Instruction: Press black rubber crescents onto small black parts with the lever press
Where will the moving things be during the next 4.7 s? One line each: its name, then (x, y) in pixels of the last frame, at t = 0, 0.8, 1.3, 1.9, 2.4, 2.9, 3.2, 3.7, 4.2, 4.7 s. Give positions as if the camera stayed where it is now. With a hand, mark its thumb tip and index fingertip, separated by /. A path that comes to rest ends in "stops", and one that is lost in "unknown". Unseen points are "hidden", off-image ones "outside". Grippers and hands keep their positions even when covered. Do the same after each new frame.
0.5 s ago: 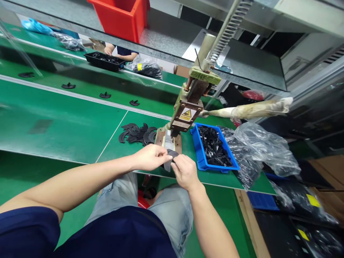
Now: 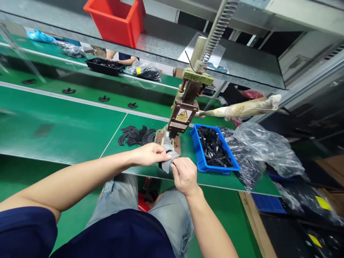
tape-wrapped press lever: (243, 110) (243, 110) (243, 110) (243, 110) (243, 110) (243, 110) (243, 110) (243, 110) (237, 118) (251, 114)
black rubber crescent with small black part: (169, 158) (161, 108) (158, 112) stops
small black plastic part: hidden hidden hidden (218, 154) (184, 168) (174, 176) (172, 173) (165, 141) (169, 142) (164, 150)
left hand: (174, 158)/(160, 160) (159, 113)/(159, 111) unknown
right hand: (173, 167)/(171, 165) (187, 167)/(188, 163) (192, 168)/(191, 163) (218, 154)/(219, 155) (188, 168)/(185, 165) (178, 176)/(175, 172) (177, 174)/(174, 169) (211, 148)/(216, 137) (243, 107)/(236, 122) (175, 152)/(178, 145)

